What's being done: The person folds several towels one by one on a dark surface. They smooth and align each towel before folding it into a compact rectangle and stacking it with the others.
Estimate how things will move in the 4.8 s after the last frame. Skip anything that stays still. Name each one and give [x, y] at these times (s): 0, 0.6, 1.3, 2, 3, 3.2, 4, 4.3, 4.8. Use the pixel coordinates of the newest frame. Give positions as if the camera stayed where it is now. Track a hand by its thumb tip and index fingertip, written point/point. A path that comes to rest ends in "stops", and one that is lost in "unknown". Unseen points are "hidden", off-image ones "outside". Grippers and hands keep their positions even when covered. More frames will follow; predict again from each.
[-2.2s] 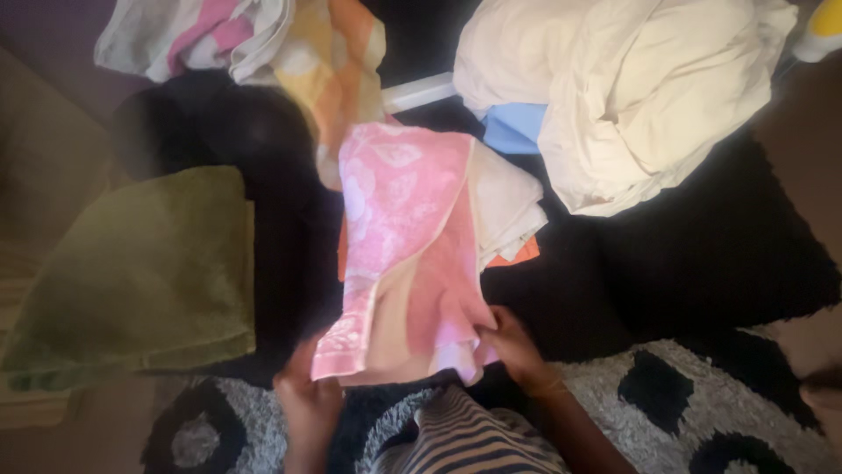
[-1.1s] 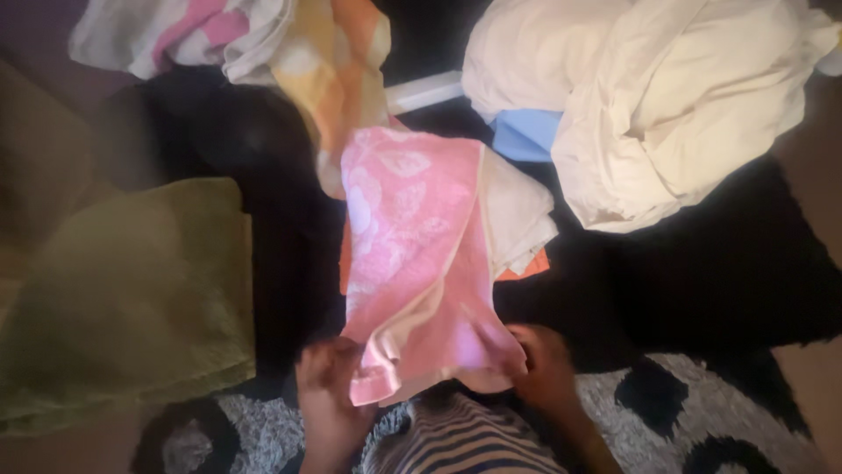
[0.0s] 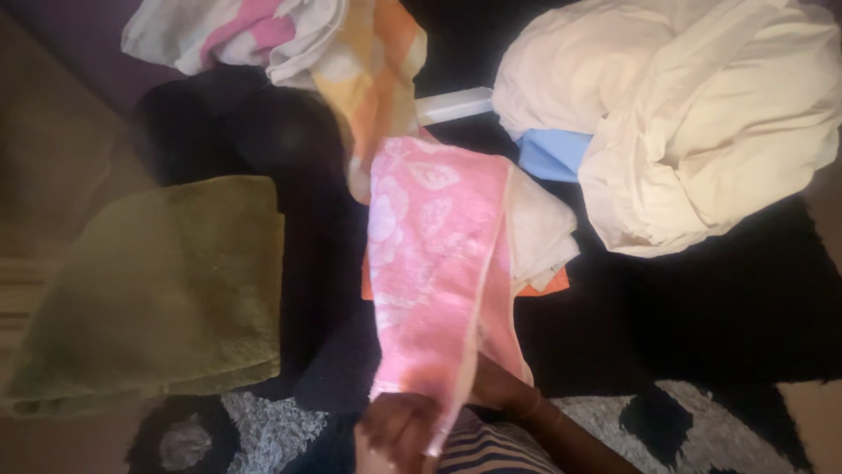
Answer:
left hand: [434, 417]/[426, 401] [413, 385]/[417, 366] [386, 411]/[382, 381] [456, 429]/[458, 406] [500, 431]/[493, 428] [502, 417]/[497, 412] [383, 318]/[364, 301] [382, 279]/[366, 270] [397, 369]/[378, 354]
right hand: [440, 391]/[421, 379] [491, 387]/[478, 378] [485, 371]/[516, 331] [488, 265]/[499, 269] [517, 151]/[520, 152] [513, 151]/[515, 145] [525, 203]/[516, 200] [516, 267]/[501, 263] [503, 379]/[495, 382]

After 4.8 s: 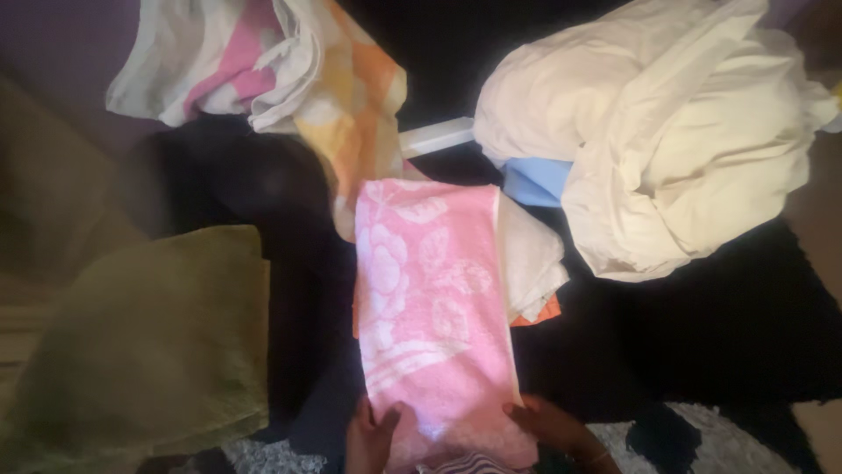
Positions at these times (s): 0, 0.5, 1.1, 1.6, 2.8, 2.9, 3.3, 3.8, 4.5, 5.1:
pink floral towel: [434, 323] [439, 315] [460, 302] [458, 327] [438, 281] [439, 282] [445, 287] [453, 298] [485, 339] [445, 300]
left hand: [396, 404]/[377, 388] [370, 324]/[370, 318] [367, 299]/[360, 283] [355, 258]/[341, 242] [388, 277]/[358, 274] [393, 274]/[371, 267] [387, 303]/[382, 308] [388, 318]/[389, 325] [443, 349]/[438, 327] [402, 326]/[389, 315]
right hand: [505, 409]/[498, 412] [496, 301]/[485, 296] [548, 274]/[547, 258] [553, 221]/[549, 214] [482, 273]/[489, 263] [483, 273]/[487, 265] [499, 279]/[495, 276] [514, 286]/[497, 286] [545, 336]/[542, 321] [513, 290]/[520, 275]

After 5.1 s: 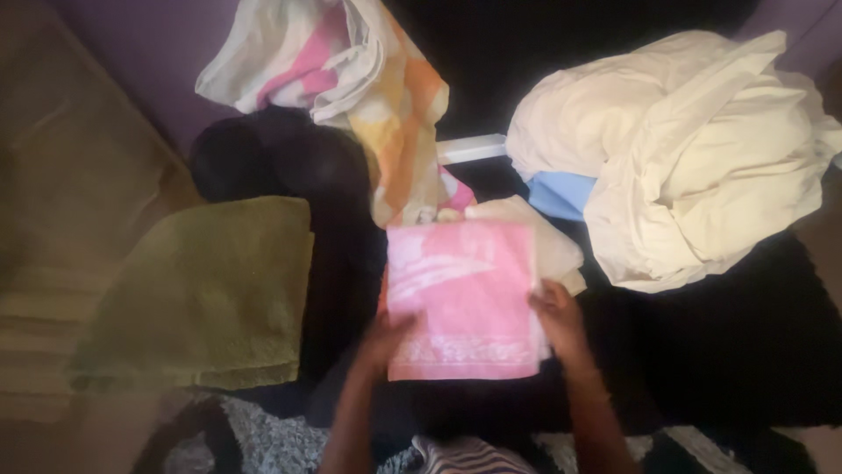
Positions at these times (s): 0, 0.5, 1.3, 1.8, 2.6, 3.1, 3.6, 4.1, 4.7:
pink floral towel: [463, 300] [464, 301] [470, 258] [474, 283] [426, 266] [197, 288] [191, 284] [199, 278] [204, 283]
white towel with striped border: [546, 244] [546, 244] [546, 244] [546, 244] [546, 244] [546, 244] [546, 244] [546, 244] [520, 247]
left hand: [421, 318]/[409, 310] [417, 359]/[420, 359] [398, 250]/[412, 249] [421, 336]/[406, 339] [358, 253]/[348, 235] [77, 293]/outside [286, 252]/[201, 235] [305, 260]/[230, 232] [475, 321]/[464, 291]
right hand: [528, 298]/[536, 286] [526, 350]/[528, 349] [548, 260]/[536, 238] [538, 309]/[553, 290] [523, 275]/[504, 263] [295, 326]/[282, 299] [364, 319]/[356, 302] [485, 291]/[512, 257] [493, 299]/[489, 295]

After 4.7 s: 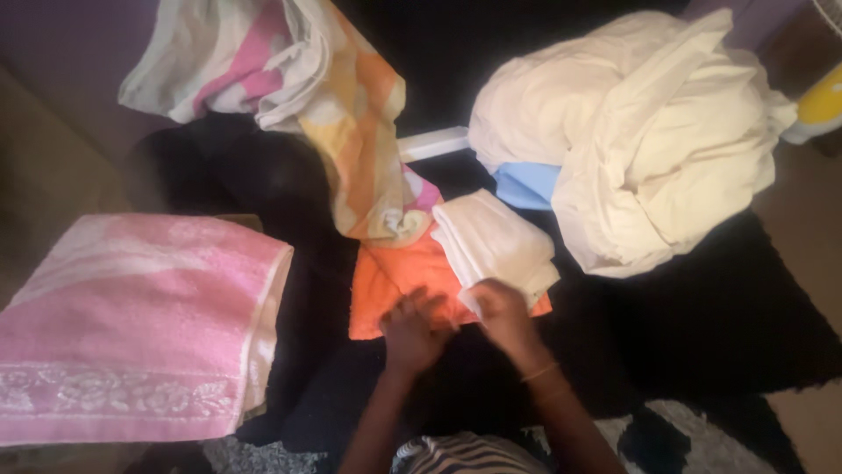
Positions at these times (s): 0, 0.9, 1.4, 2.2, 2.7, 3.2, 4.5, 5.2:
white towel with striped border: [495, 250] [540, 249] [617, 282] [481, 294] [476, 295] [445, 284] [457, 271] [445, 283]
left hand: [455, 322]/[441, 293] [440, 302]/[436, 294] [473, 321]/[442, 275] [439, 328]/[434, 300] [420, 361]/[420, 320] [420, 337]/[423, 337] [430, 357]/[428, 363] [418, 368]/[421, 371]
right hand: [471, 299]/[467, 296] [536, 247]/[530, 241] [633, 180]/[635, 192] [527, 253]/[533, 227] [501, 274]/[507, 274] [491, 252]/[497, 249] stops

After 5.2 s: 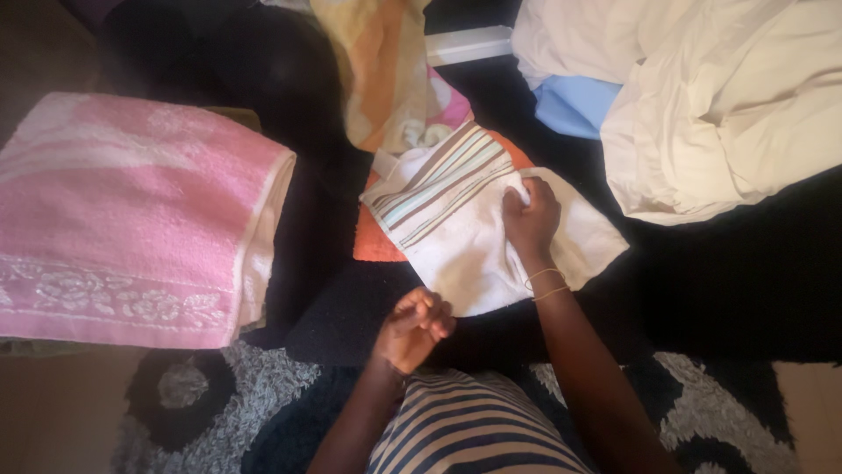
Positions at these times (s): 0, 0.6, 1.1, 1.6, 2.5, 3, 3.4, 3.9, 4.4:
left hand: [423, 306]/[427, 310] [420, 305]/[428, 307] [414, 301]/[426, 303] [291, 350]/[292, 347] [484, 376]/[500, 319] [414, 313]/[373, 266] [429, 301]/[392, 266] [426, 332]/[388, 284] [417, 312]/[365, 282]

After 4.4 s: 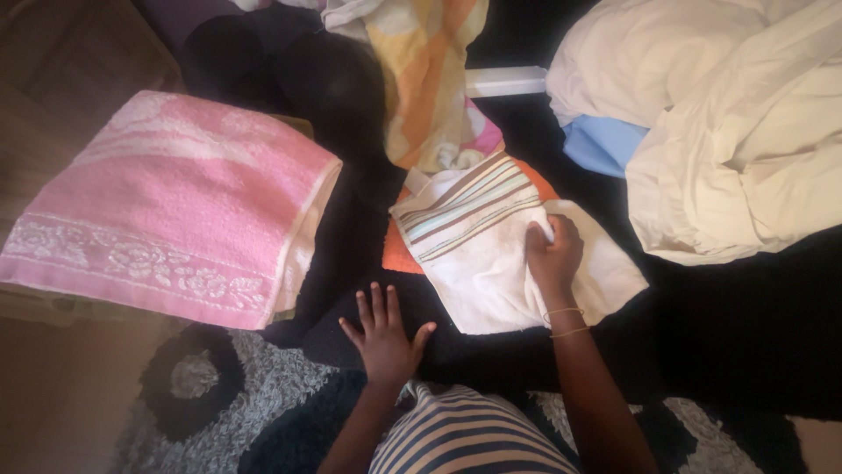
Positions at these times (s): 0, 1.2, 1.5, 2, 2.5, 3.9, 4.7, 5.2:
white towel with striped border: [505, 250] [503, 251] [502, 250] [508, 249] [500, 245] [489, 217] [482, 270] [453, 308]
left hand: [434, 323]/[387, 290] [377, 321]/[379, 332] [366, 392]/[359, 394] [449, 276]/[439, 269] [449, 261]/[438, 280] [446, 244]/[440, 247] [390, 276]/[400, 276] [361, 307]/[369, 306]
right hand: [534, 226]/[543, 221] [532, 226]/[541, 222] [531, 227]/[541, 221] [533, 224]/[542, 221] [483, 218]/[481, 222] [437, 192]/[449, 200] [529, 260]/[517, 259] [493, 284]/[518, 250]

